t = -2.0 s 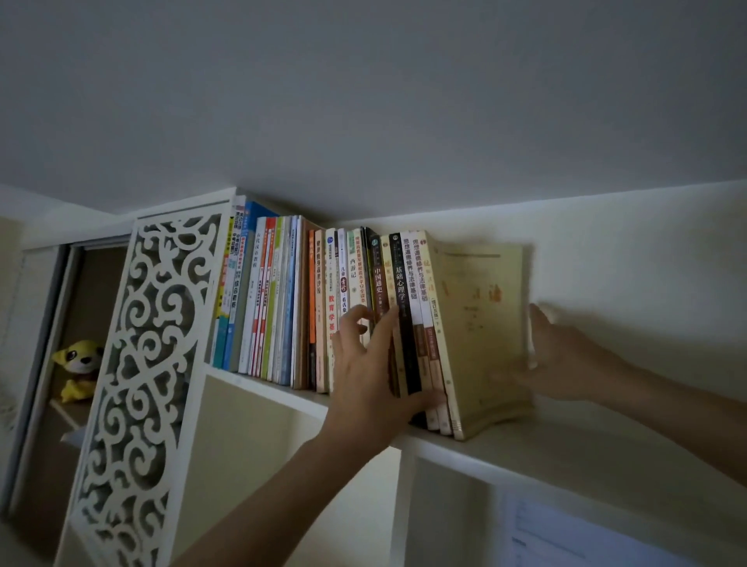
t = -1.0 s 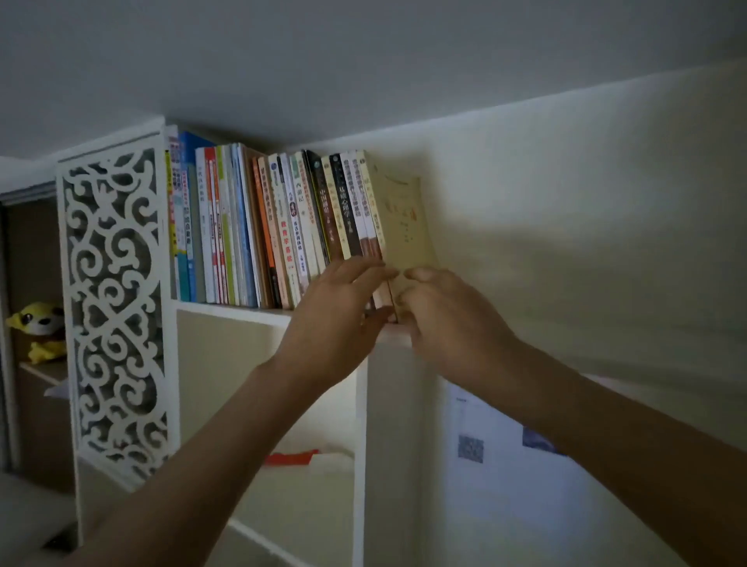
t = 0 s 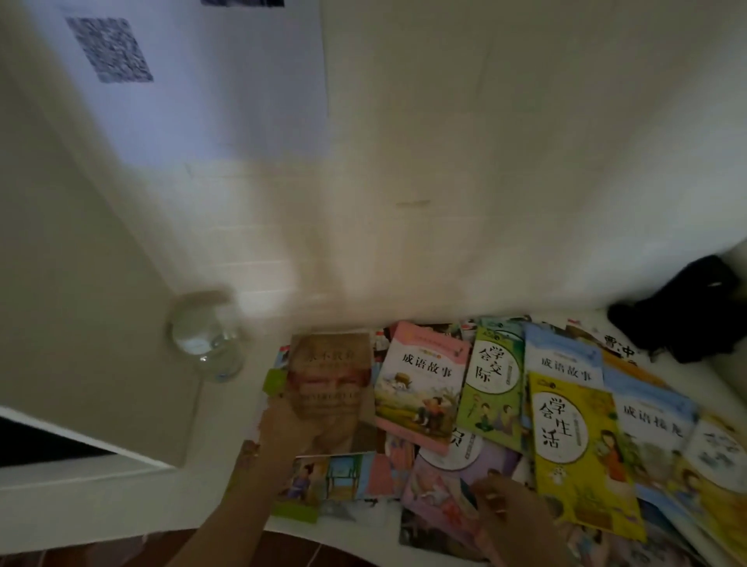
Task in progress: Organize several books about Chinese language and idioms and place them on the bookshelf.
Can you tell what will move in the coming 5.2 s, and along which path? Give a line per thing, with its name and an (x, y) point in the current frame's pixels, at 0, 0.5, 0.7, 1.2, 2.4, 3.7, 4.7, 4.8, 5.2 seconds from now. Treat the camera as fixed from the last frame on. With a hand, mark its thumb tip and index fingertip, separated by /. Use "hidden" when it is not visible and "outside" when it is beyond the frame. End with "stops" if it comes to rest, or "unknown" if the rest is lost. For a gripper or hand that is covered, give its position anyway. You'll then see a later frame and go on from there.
brown book with portrait cover: (330, 392) (426, 358) (416, 382) (414, 385) (550, 401) (549, 435) (565, 541) (566, 537) (732, 559)
pink idiom story book: (421, 386) (421, 386) (442, 385) (477, 383) hidden hidden hidden hidden hidden
blue idiom story book: (564, 365) (564, 365) (564, 365) (564, 365) (593, 351) hidden hidden hidden hidden
left hand: (331, 421)/(286, 396) (400, 358)/(394, 349) (386, 386)/(377, 376) (410, 400)/(376, 377) (541, 399)/(538, 384) (515, 440)/(503, 381) (563, 543)/(525, 494) (558, 530)/(529, 475) (741, 547)/(684, 481)
right hand: (476, 505)/(468, 497) (484, 447)/(477, 441) (498, 442)/(492, 437) (584, 481)/(632, 468) (579, 390)/(584, 411) (565, 447)/(598, 410) (581, 560)/(598, 555) (582, 549)/(594, 540) outside

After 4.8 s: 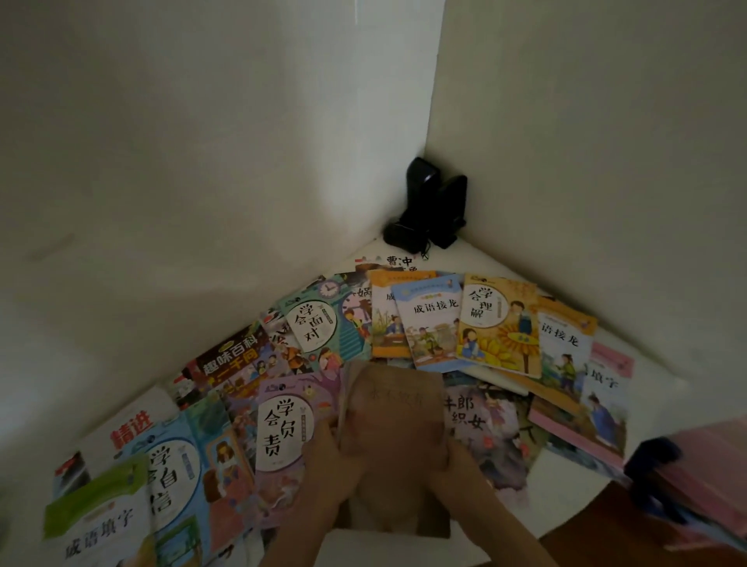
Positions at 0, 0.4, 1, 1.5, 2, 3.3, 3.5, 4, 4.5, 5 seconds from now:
brown book with portrait cover: (393, 448) (473, 388) (504, 301) (507, 298) (451, 296) (406, 292) (349, 294) hidden hidden hidden
yellow sunflower book: (498, 324) (498, 324) (538, 291) hidden hidden hidden hidden hidden hidden hidden
blue idiom chain book: (430, 319) (430, 319) (430, 319) (434, 286) hidden hidden hidden hidden hidden hidden
left hand: (382, 448)/(349, 419) (464, 379)/(425, 353) (501, 310)/(438, 281) (505, 306)/(481, 302) (451, 298)/(408, 295) (405, 310)/(367, 284) (331, 312)/(300, 287) unknown
right hand: (399, 451)/(414, 433) (497, 408)/(488, 412) (524, 300)/(514, 303) (521, 293)/(529, 293) (468, 290)/(469, 291) (418, 303)/(423, 275) (361, 288)/(365, 264) unknown

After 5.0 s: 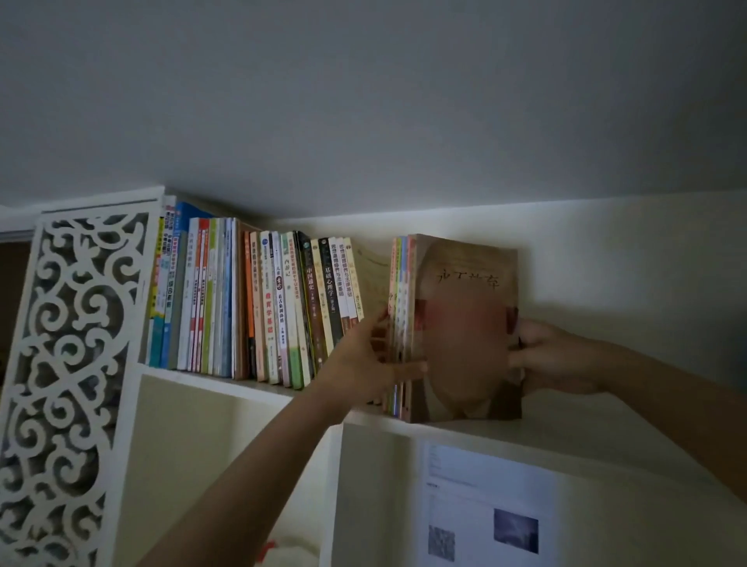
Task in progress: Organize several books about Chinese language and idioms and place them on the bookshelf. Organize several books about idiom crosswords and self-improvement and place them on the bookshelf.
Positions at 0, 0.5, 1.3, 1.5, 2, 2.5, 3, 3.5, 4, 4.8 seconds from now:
brown book with portrait cover: (465, 330) (424, 335) (419, 326) (419, 329) (423, 329) hidden hidden hidden hidden hidden
left hand: (427, 370)/(412, 311) (423, 386)/(364, 303) (407, 379)/(394, 295) (394, 365)/(394, 292) (415, 393)/(415, 334) outside outside outside outside unknown
right hand: (499, 372)/(488, 367) (431, 379)/(415, 324) (404, 382)/(417, 295) (400, 372)/(412, 290) (420, 386)/(414, 345) outside unknown

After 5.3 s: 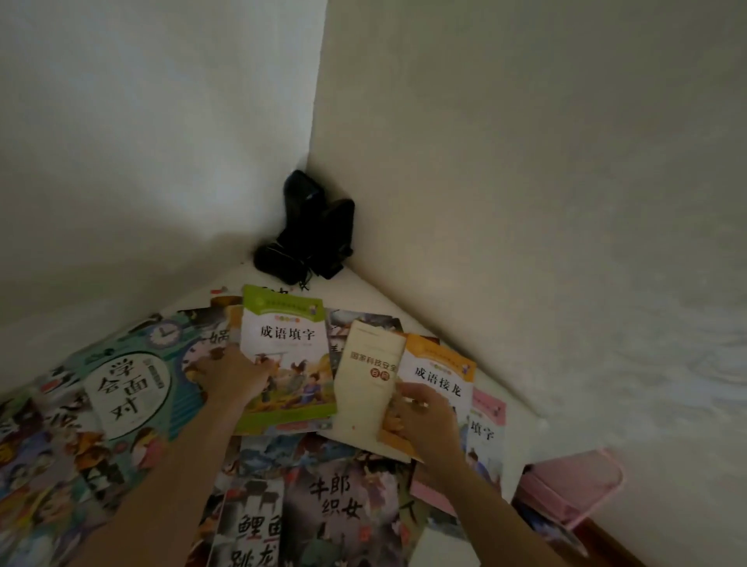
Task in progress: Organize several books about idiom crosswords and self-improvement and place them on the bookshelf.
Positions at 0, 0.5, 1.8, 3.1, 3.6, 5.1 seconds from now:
green idiom crossword book: (286, 357) (295, 324) (439, 386) (356, 410) (367, 419) hidden
orange idiom story book: (235, 321) (259, 269) hidden hidden hidden hidden
left hand: (273, 357)/(246, 350) (285, 327)/(268, 312) (430, 400)/(422, 378) (330, 422)/(313, 357) (340, 422)/(310, 350) unknown
right hand: (401, 397)/(396, 383) (416, 429)/(454, 398) (463, 412)/(454, 414) (364, 432)/(396, 382) (364, 440)/(378, 413) unknown

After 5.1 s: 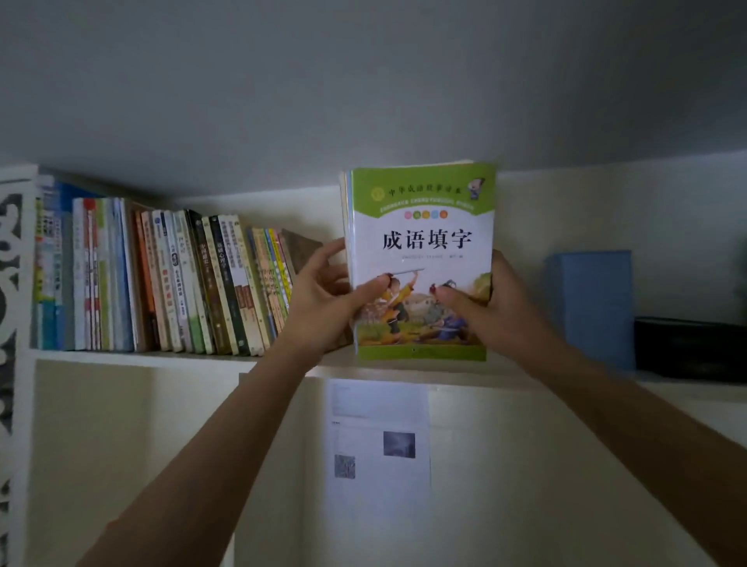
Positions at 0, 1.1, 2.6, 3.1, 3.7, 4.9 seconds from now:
green idiom crossword book: (421, 262) (346, 293) hidden hidden hidden hidden
left hand: (382, 289)/(356, 250) (341, 326)/(295, 272) outside outside outside outside
right hand: (437, 290)/(455, 253) (350, 323)/(359, 281) outside outside outside outside

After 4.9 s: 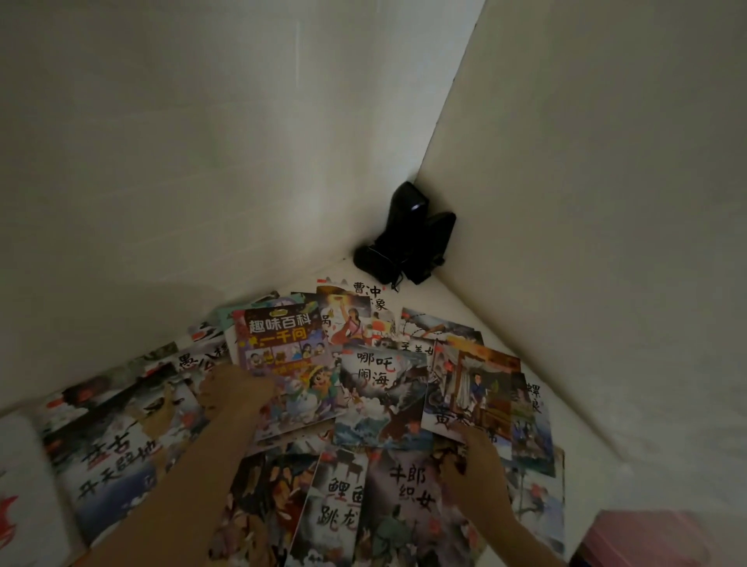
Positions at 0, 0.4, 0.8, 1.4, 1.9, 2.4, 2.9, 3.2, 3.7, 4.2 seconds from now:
purple children's encyclopedia: (288, 368) (276, 369) (136, 448) (144, 451) (193, 436) (128, 362) hidden hidden hidden outside
teal book with clock and stairs: (239, 318) (220, 323) (172, 528) (190, 523) (208, 524) (132, 347) hidden hidden hidden hidden
white book with red deer: (26, 497) (26, 497) (26, 497) (31, 504) (49, 438) (194, 444) (236, 420) (243, 407) (240, 402) (97, 361)
left hand: (287, 378)/(249, 389) (265, 386)/(241, 365) (133, 454)/(111, 442) (23, 529)/outside outside (149, 469)/(90, 446) (180, 455)/(158, 406) (185, 439)/(162, 406) (175, 433)/(139, 417) outside
right hand: (446, 453)/(449, 426) (414, 481)/(411, 459) (180, 455)/(199, 457) (174, 464)/(209, 424) (214, 454)/(233, 437) (187, 477)/(211, 421) (183, 466)/(254, 375) (228, 430)/(270, 360) (239, 416)/(275, 358) (138, 433)/(156, 357)

